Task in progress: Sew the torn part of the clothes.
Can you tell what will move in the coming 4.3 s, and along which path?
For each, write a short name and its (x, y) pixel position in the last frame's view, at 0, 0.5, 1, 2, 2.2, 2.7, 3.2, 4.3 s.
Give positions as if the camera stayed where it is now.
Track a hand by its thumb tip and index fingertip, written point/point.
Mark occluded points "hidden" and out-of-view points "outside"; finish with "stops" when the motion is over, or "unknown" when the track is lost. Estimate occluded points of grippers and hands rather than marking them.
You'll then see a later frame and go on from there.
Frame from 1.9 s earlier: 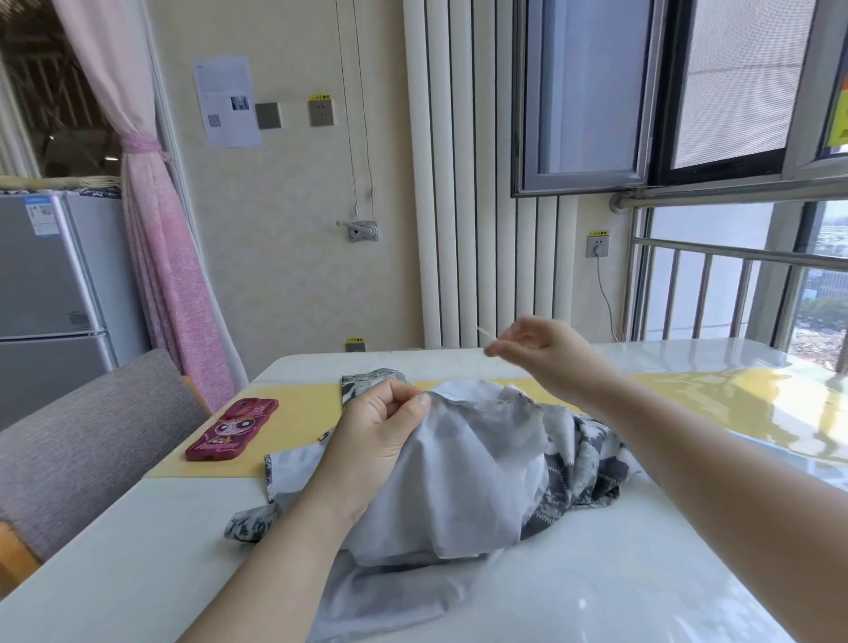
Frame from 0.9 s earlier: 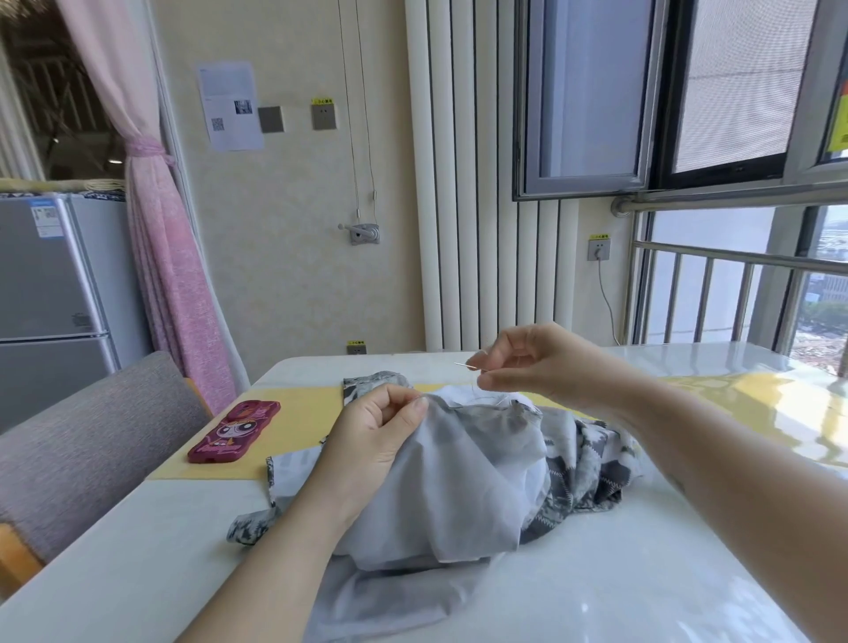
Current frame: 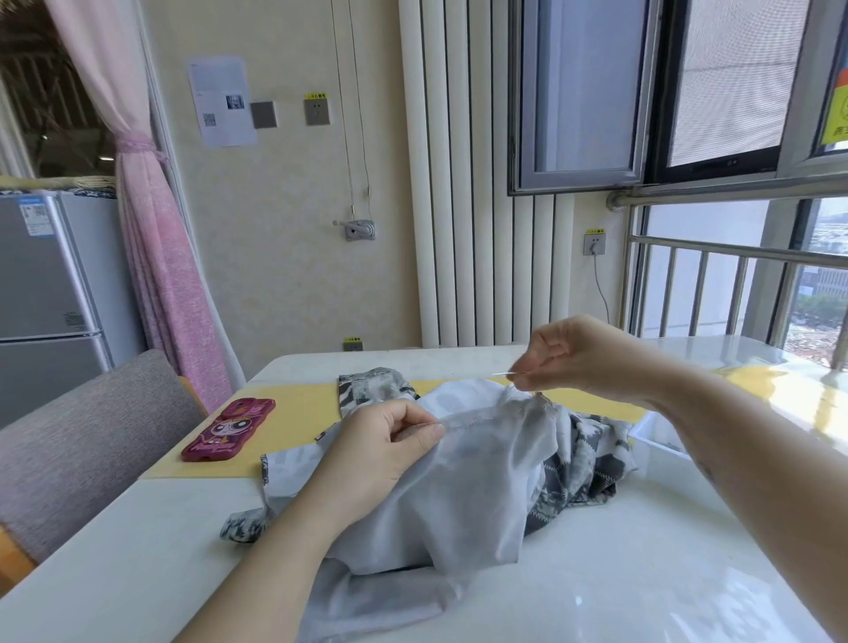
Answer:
sewing needle with white thread: (507, 374) (455, 423) (467, 435) (470, 429) (477, 420) (478, 414) (467, 417) (438, 435)
left hand: (441, 427)/(443, 434) (439, 430)/(441, 433) (449, 439)/(457, 422) (455, 427)/(459, 433) (454, 428)/(457, 435) (449, 425)/(453, 432) (449, 425)/(453, 432) (437, 420)/(446, 427)
right hand: (512, 388)/(520, 382) (462, 431)/(476, 419) (476, 437)/(484, 428) (478, 437)/(495, 429) (479, 424)/(485, 421) (488, 407)/(468, 420) (478, 406)/(461, 416) (453, 404)/(422, 407)

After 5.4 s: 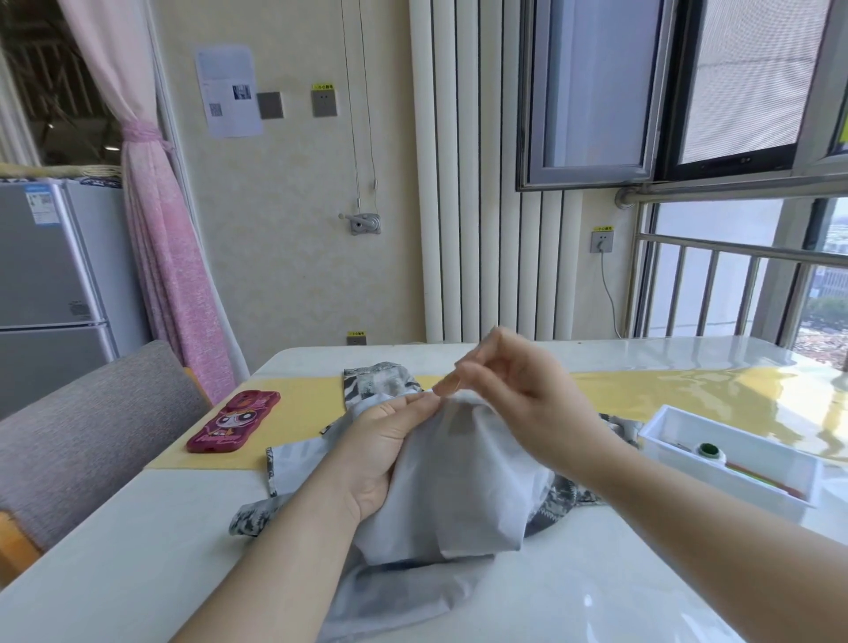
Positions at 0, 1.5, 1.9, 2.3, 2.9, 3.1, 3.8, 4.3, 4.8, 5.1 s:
sewing needle with white thread: (461, 363) (520, 388) (497, 365) (583, 349) (585, 329) (566, 359) (578, 350) (554, 325) (463, 427) (465, 429)
left hand: (439, 396)/(458, 399) (439, 391)/(446, 393) (445, 391)/(457, 397) (436, 389)/(445, 389) (431, 389)/(442, 389) (431, 388)/(439, 391) (443, 412)/(445, 417) stops
right hand: (450, 363)/(458, 375) (463, 414)/(493, 417) (441, 405)/(453, 418) (476, 360)/(500, 376) (520, 367)/(518, 366) (507, 391)/(509, 386) (531, 381)/(543, 393) (553, 337)/(552, 344) (482, 442)/(468, 471) (488, 444)/(474, 475)

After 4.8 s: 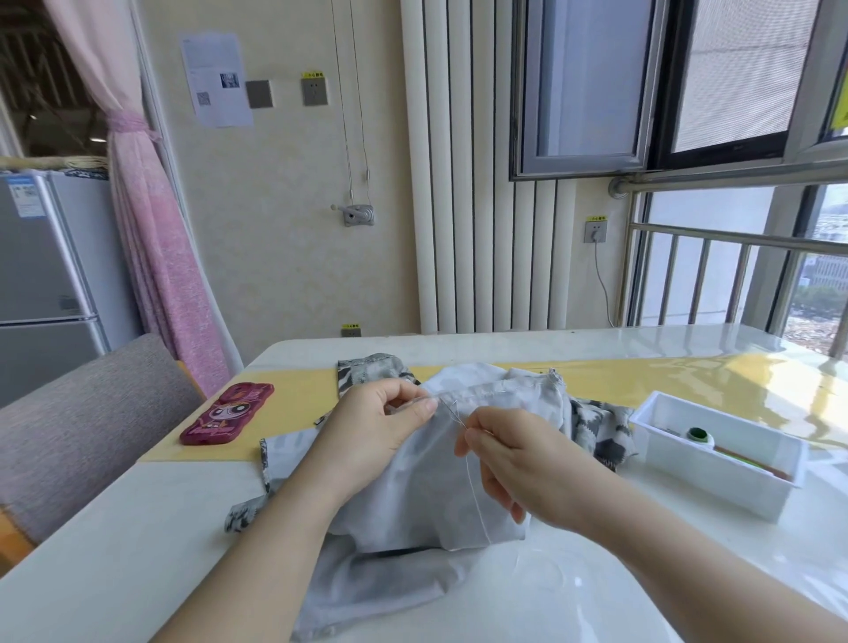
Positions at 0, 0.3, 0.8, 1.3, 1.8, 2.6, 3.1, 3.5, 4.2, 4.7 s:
sewing needle with white thread: (454, 414) (457, 415) (460, 418) (447, 392) (437, 383) (441, 389) (440, 387) (439, 365) (495, 304) (467, 330)
left hand: (434, 396)/(435, 403) (433, 395)/(434, 403) (436, 397)/(438, 404) (445, 402)/(449, 415) (438, 398)/(448, 404) (431, 403)/(443, 406) (437, 398)/(452, 395) (433, 392)/(451, 388) (432, 398)/(443, 397) (427, 394)/(439, 394)
right hand: (473, 428)/(459, 457) (479, 430)/(465, 460) (480, 431)/(464, 459) (453, 419)/(441, 439) (445, 417)/(451, 421) (438, 380)/(482, 416) (432, 389)/(437, 419) (433, 383)/(431, 393) (492, 315)/(502, 326) (475, 335)/(480, 350)

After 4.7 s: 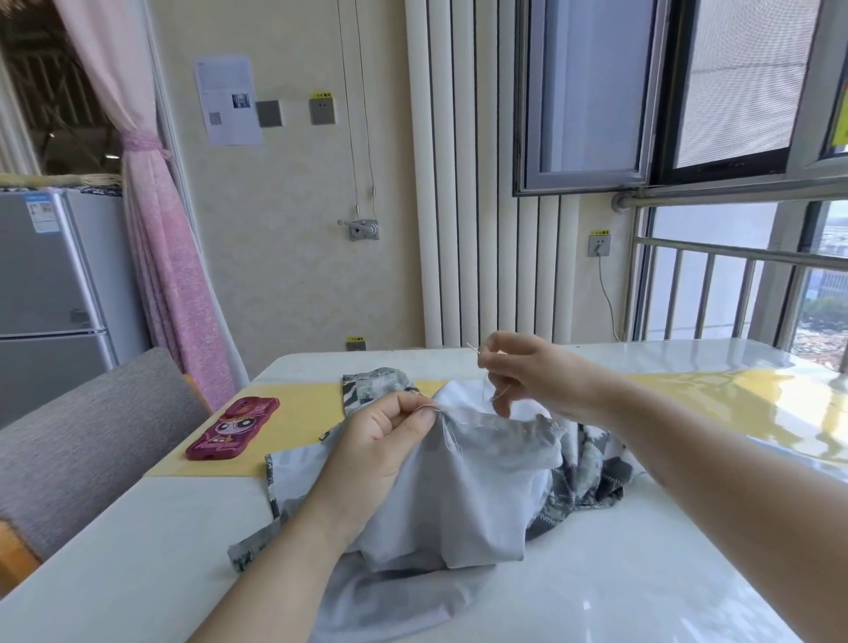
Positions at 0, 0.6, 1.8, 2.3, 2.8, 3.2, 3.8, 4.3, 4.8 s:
sewing needle with white thread: (473, 347) (511, 317) (477, 378) (534, 298) (570, 323) (541, 323) (454, 416) (447, 429) (443, 431)
left hand: (433, 412)/(446, 412) (433, 412)/(444, 412) (444, 431)/(450, 440) (442, 435)/(453, 442) (442, 432)/(451, 441) (446, 433)/(455, 442) (434, 442)/(440, 442) (429, 449)/(430, 453) (427, 447)/(426, 457)
right hand: (480, 352)/(486, 368) (515, 324)/(515, 336) (486, 382)/(486, 388) (527, 309)/(518, 310) (576, 329)/(565, 335) (532, 334)/(533, 338) (457, 410)/(450, 413) (448, 419)/(438, 429) (451, 418)/(436, 433)

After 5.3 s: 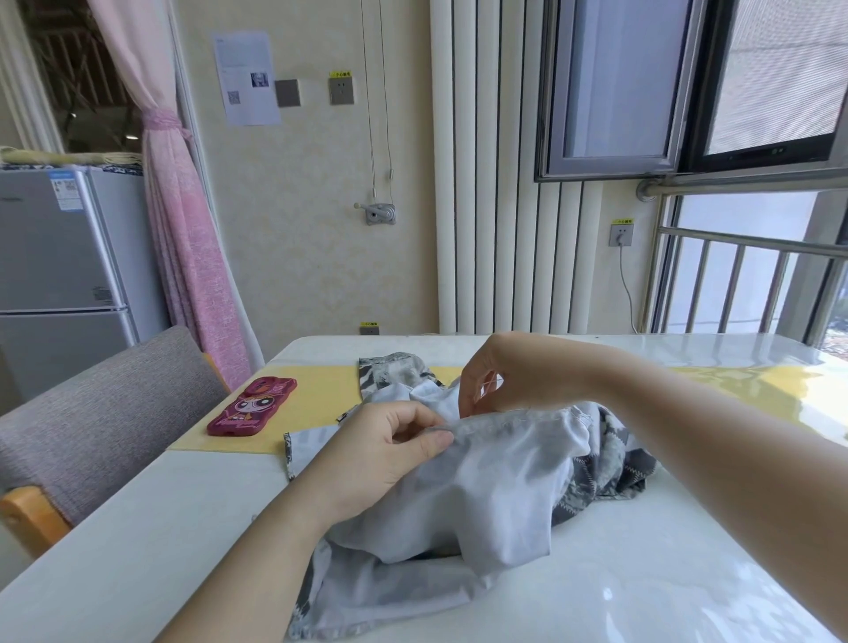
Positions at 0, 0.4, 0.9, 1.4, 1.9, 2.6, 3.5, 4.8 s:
gray camouflage garment: (461, 491) (462, 489) (463, 486) (460, 488) (462, 483) (461, 492) (460, 516) (452, 512)
sewing needle with white thread: (462, 418) (451, 426) (440, 448) (450, 460) (489, 328) (467, 408) (465, 456) (573, 424)
left hand: (455, 434)/(454, 439) (453, 435)/(457, 447) (447, 415)/(458, 424) (466, 400)/(476, 421) (466, 387)/(470, 400) (458, 394)/(474, 412) (460, 430)/(471, 446) (448, 435)/(457, 443)
right hand: (470, 407)/(455, 420) (460, 407)/(446, 425) (487, 371)/(473, 368) (463, 427)/(450, 430) (469, 346)/(471, 358) (458, 409)/(479, 425) (453, 456)/(473, 458) (534, 429)/(547, 423)

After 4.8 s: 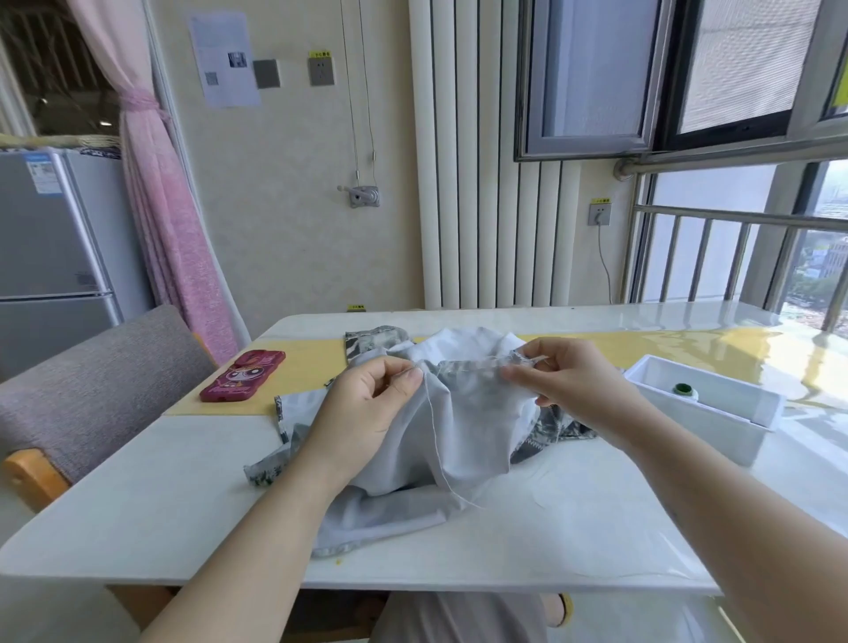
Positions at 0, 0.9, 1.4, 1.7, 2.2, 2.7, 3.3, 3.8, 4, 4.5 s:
gray camouflage garment: (427, 437) (445, 426) (438, 421) (432, 420) (433, 429) (433, 427) (435, 426) (443, 425) (436, 430) (440, 424)
sewing needle with white thread: (533, 361) (538, 349) (465, 302) (454, 345) (453, 373) (451, 381) (451, 382) (448, 372) (434, 364) (439, 359)
left hand: (421, 368)/(429, 377) (449, 364)/(451, 371) (446, 360)/(449, 366) (437, 361)/(441, 367) (438, 364)/(440, 368) (440, 365)/(442, 368) (442, 364)/(444, 369) (443, 368)/(448, 373) (433, 371)/(438, 372) (446, 373)/(449, 376)
right hand: (499, 366)/(510, 361) (526, 351)/(532, 359) (475, 311)/(461, 327) (460, 352)/(447, 370) (455, 381)/(451, 392) (459, 384)/(459, 399) (460, 385)/(460, 404) (448, 375)/(449, 386) (452, 391)/(454, 387) (455, 330)/(460, 343)

